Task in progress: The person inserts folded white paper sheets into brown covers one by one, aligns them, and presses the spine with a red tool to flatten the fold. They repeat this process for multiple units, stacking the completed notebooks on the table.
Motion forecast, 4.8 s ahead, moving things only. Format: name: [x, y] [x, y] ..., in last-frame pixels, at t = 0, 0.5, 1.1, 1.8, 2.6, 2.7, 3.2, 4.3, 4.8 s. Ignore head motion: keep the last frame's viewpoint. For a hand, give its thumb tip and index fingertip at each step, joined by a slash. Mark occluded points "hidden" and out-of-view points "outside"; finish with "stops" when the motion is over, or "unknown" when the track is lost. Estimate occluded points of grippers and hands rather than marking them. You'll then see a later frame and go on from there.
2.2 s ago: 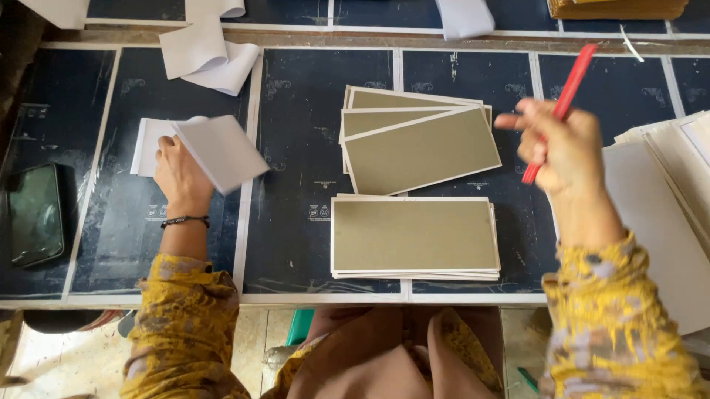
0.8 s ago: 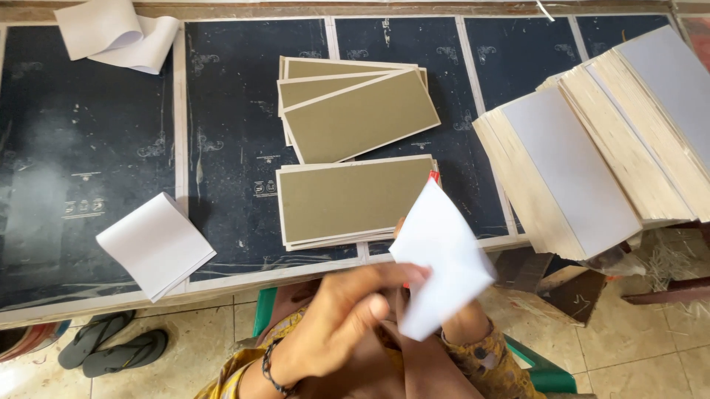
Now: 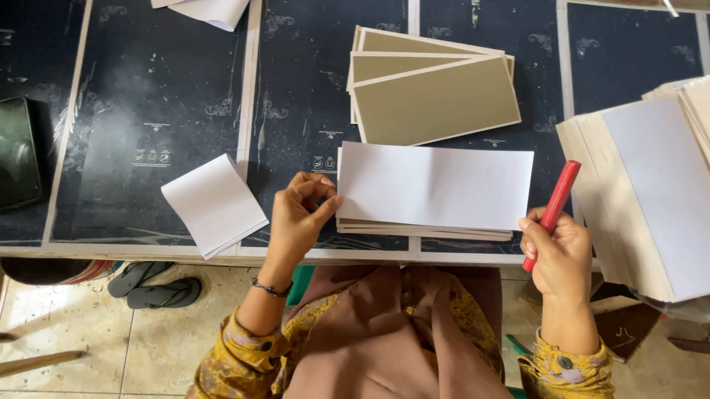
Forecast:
red stick tool: [552, 213] [545, 208] [534, 208] [539, 207] [534, 208] [534, 209] [502, 191] [462, 157] [507, 187]
folded white paper sheet: [434, 186] [433, 188] [411, 193] [425, 191] [418, 189] [420, 190] [432, 195] stops
left hand: [338, 197]/[336, 202] [341, 204]/[340, 207] [337, 209]/[332, 207] [340, 208]/[334, 210] [457, 239]/[459, 195] [475, 250]/[461, 183] [384, 211]/[367, 159] [364, 228]/[356, 164] [367, 231]/[361, 167]
right hand: [523, 220]/[527, 224] [518, 215]/[520, 217] [504, 220]/[511, 223] [503, 220]/[512, 221] [501, 221]/[507, 204] [501, 220]/[507, 203] [499, 212]/[506, 183] [461, 180]/[466, 157] [502, 212]/[512, 188]

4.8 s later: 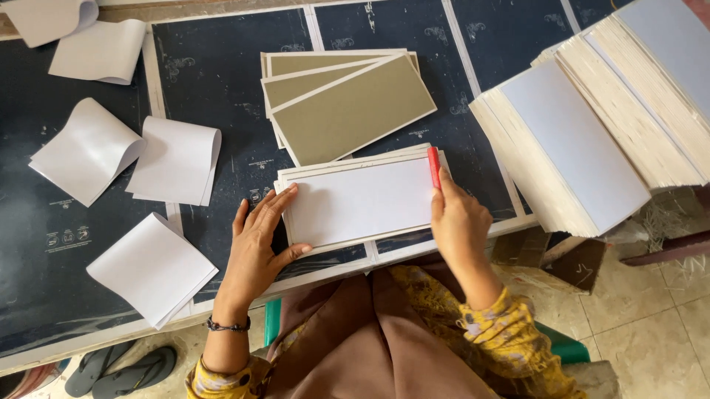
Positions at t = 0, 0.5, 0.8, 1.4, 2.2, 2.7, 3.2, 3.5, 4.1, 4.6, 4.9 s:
red stick tool: [435, 172] [445, 196] [346, 194] [438, 180] [419, 75] [427, 61] [432, 54] [445, 71] [523, 110] [471, 163] [428, 205]
folded white paper sheet: [175, 161] [175, 161] [175, 161] [175, 161] [175, 161] [175, 161] [175, 161] [175, 161] [175, 161] [202, 133] [299, 189]
brown cover with white border: [353, 111] [353, 111] [353, 111] [353, 111] [348, 107] [349, 98] [345, 95] [346, 101] [401, 106] [377, 189] [423, 186]
left hand: [315, 250]/[293, 189] [312, 243]/[296, 194] [311, 243]/[297, 195] [311, 246]/[297, 197] [320, 171]/[291, 152] [314, 154]/[280, 136] [307, 157]/[271, 136] [303, 156]/[268, 138] [229, 134]/[210, 108] [194, 153]/[169, 159] [300, 223]/[275, 235]
right hand: [436, 196]/[440, 172] [444, 215]/[446, 182] [362, 221]/[355, 193] [439, 198]/[445, 170] [408, 110]/[432, 94] [414, 102]/[441, 84] [411, 99]/[436, 84] [416, 85]/[434, 85] [493, 114]/[504, 113] [444, 181]/[454, 166] [392, 216]/[391, 207]

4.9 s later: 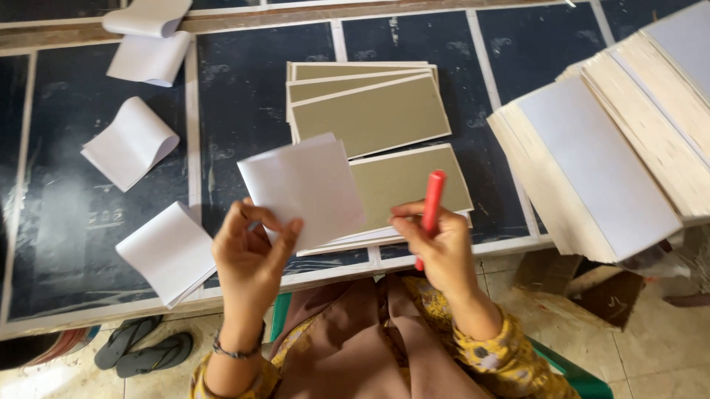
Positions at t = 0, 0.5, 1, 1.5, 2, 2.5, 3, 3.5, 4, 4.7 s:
red stick tool: [429, 216] [422, 190] [420, 204] [507, 185] [500, 189] [492, 187] [491, 192] [473, 198] [477, 186] [386, 176]
folded white paper sheet: [302, 191] [417, 235] [441, 274] [389, 186] [391, 189] [379, 195] stops
left hand: [299, 222]/[274, 231] [390, 296]/[384, 297] [388, 245]/[384, 243] [301, 222]/[299, 225] [308, 227]/[306, 228] [306, 229]/[304, 228] [309, 236]/[297, 235] [434, 241]/[417, 183] [314, 233]/[304, 188] [318, 237]/[303, 189]
right hand: [393, 223]/[393, 215] [390, 239]/[400, 236] [421, 231]/[427, 230] [478, 195]/[484, 194] [475, 197]/[480, 196] [465, 201]/[473, 200] [461, 205]/[476, 195] [461, 212]/[460, 190] [477, 197]/[478, 175] [390, 196]/[390, 169]

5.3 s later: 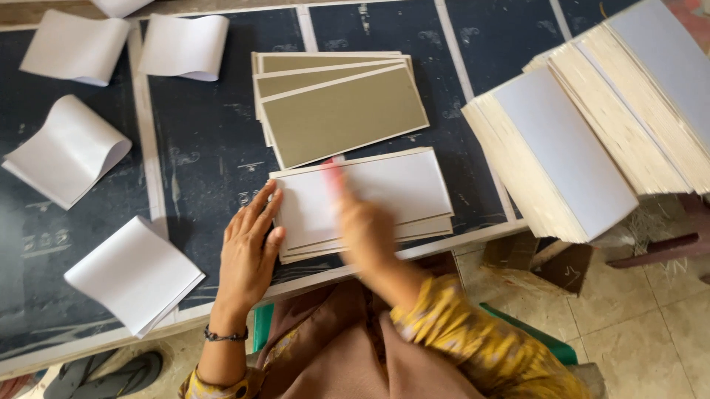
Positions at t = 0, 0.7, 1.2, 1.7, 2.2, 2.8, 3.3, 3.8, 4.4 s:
red stick tool: [334, 180] [342, 180] [406, 174] [468, 202] [461, 209] [439, 226] [397, 243] [407, 211] [468, 221]
folded white paper sheet: [134, 276] [134, 276] [134, 276] [134, 276] [134, 276] [187, 260] [318, 237] [427, 273] [362, 206]
brown cover with white border: [345, 115] [345, 115] [345, 115] [347, 97] [360, 212] [369, 225] [369, 225] [369, 225] hidden
left hand: [286, 228]/[282, 191] [349, 254]/[330, 163] [323, 162]/[305, 115] [317, 129]/[323, 109] [336, 262]/[328, 228] [160, 264]/[148, 262] [308, 260]/[299, 268] [376, 258]/[371, 251] [268, 230]/[266, 233]
right hand: [347, 210]/[335, 171] [358, 212]/[346, 190] [406, 193]/[406, 168] [465, 187]/[448, 190] [444, 209]/[444, 200] [412, 234]/[412, 231] [368, 251]/[370, 248] [393, 239]/[394, 234] [444, 223]/[449, 223]

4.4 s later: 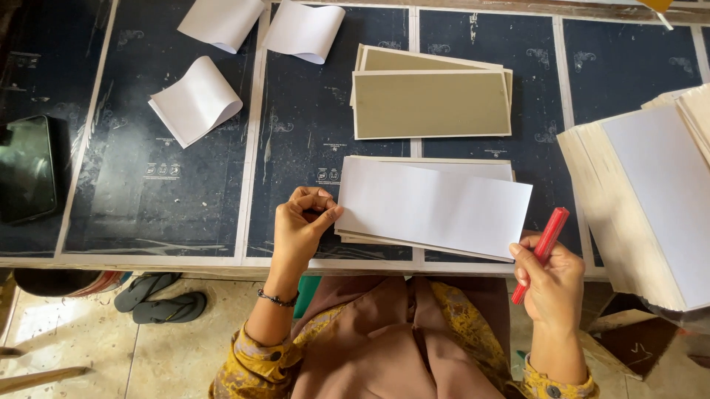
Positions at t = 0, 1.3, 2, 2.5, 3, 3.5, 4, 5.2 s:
red stick tool: [541, 253] [537, 249] [540, 228] [402, 200] [397, 183] [414, 183] [456, 209] [570, 212]
brown cover with white border: [432, 104] [432, 104] [432, 104] [432, 104] [432, 104] [432, 104] [432, 104] [474, 89]
left hand: [339, 208]/[337, 210] [344, 216]/[335, 216] [468, 256]/[449, 188] [399, 216]/[383, 168] [362, 228]/[359, 173] [361, 221]/[360, 173] [362, 223]/[361, 174] [367, 112]/[380, 102]
right hand: [513, 247]/[519, 249] [502, 246]/[512, 247] [512, 237]/[529, 227] [413, 226]/[408, 197] [397, 212]/[401, 179] [419, 217]/[423, 173] [458, 239]/[460, 193] [581, 206]/[587, 190]

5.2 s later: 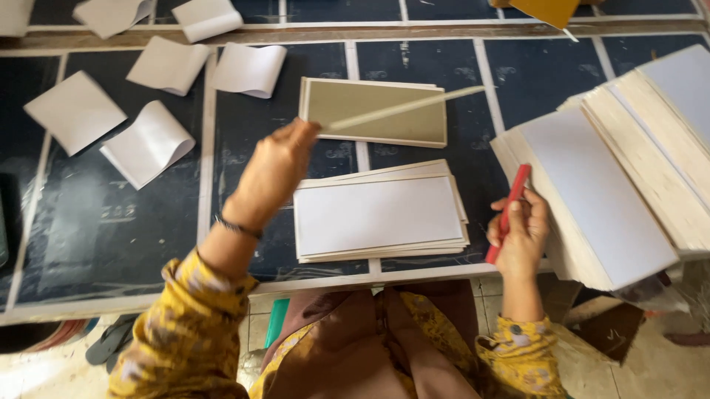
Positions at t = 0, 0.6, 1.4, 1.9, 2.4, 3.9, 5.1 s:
red stick tool: [509, 211] [475, 214] [513, 246] [513, 249] [514, 248] [413, 305] [496, 225]
folded white paper sheet: [146, 144] [146, 144] [146, 144] [146, 144] [146, 144] [429, 257] [383, 215]
folded white paper sheet: [248, 70] [248, 70] [265, 70] outside outside hidden hidden
brown cover with white border: [394, 111] [387, 215] [383, 219] [383, 219] [383, 219] [383, 219] hidden
left hand: [308, 138]/[320, 128] [239, 143]/[228, 136] [240, 48]/[233, 58] [178, 92]/[166, 77] outside [397, 317]/[394, 270] [308, 228]/[306, 230]
right hand: [518, 204]/[520, 189] [460, 223]/[470, 209] [495, 240]/[491, 229] [493, 242]/[488, 234] [496, 242]/[490, 234] [405, 247]/[411, 248] [473, 227]/[477, 232]

